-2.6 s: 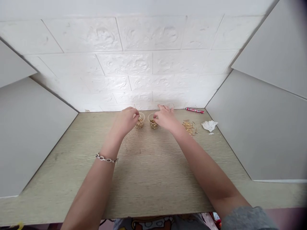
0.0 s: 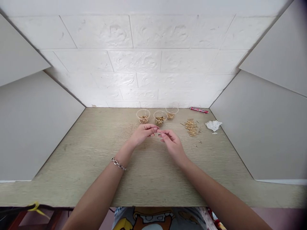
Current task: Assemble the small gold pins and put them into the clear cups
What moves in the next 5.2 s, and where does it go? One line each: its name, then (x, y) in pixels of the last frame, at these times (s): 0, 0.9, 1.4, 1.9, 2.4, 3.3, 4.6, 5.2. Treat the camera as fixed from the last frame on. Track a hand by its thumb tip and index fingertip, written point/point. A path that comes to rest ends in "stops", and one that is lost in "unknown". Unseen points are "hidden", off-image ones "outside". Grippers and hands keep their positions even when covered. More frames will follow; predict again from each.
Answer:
small gold pin: (158, 129) (159, 137) (161, 134) stops
left hand: (158, 129)/(160, 129) (160, 138)/(162, 125) (162, 133)/(162, 139) (162, 133)/(161, 139) (160, 133)/(161, 138) (159, 132)/(159, 134) stops
right hand: (163, 134)/(159, 132) (166, 132)/(165, 133) (166, 131)/(166, 132) (166, 130)/(166, 132) (164, 130)/(164, 131) (163, 133)/(162, 133) stops

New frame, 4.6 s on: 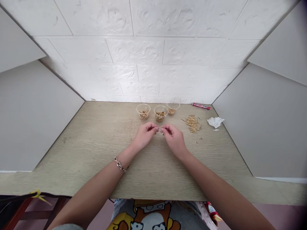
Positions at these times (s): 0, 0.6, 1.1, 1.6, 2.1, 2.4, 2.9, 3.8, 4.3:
right hand: (163, 130)/(161, 129) (163, 130)/(162, 130) (163, 130)/(160, 130) (163, 129)/(161, 130) (163, 129)/(161, 130) (163, 130)/(161, 130) (162, 130)/(160, 131) (161, 128)/(162, 129) (170, 123)/(167, 126)

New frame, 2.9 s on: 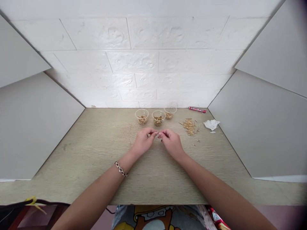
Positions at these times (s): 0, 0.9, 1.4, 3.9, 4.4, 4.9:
small gold pin: (157, 132) (155, 133) (159, 132) (158, 134) (159, 135) (151, 126)
left hand: (157, 133)/(158, 135) (155, 130)/(155, 130) (158, 133)/(160, 132) (158, 136)/(159, 138) (158, 136)/(159, 139) (151, 127)/(152, 129)
right hand: (161, 134)/(159, 135) (160, 132)/(160, 133) (168, 127)/(165, 130) unknown

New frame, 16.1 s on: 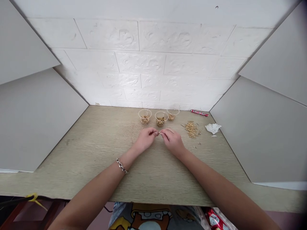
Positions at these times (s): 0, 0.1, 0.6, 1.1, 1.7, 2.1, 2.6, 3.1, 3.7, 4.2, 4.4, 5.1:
left hand: (158, 133)/(159, 136) (158, 133)/(159, 137) (158, 133)/(158, 137) (157, 133)/(159, 136) (158, 131)/(159, 135) (157, 130)/(157, 136) (158, 134)/(156, 138) (158, 133)/(153, 137) (157, 133)/(153, 138) (157, 131)/(154, 137) (155, 129)/(156, 134) (155, 131)/(149, 116)
right hand: (162, 134)/(159, 134) (163, 133)/(159, 134) (162, 134)/(158, 134) (162, 134)/(158, 135) (162, 131)/(160, 129) (160, 135)/(157, 134) (159, 135)/(159, 138) (164, 132)/(164, 132) (166, 129)/(164, 131) (161, 133)/(161, 136) (163, 133)/(162, 135) (164, 131)/(165, 135)

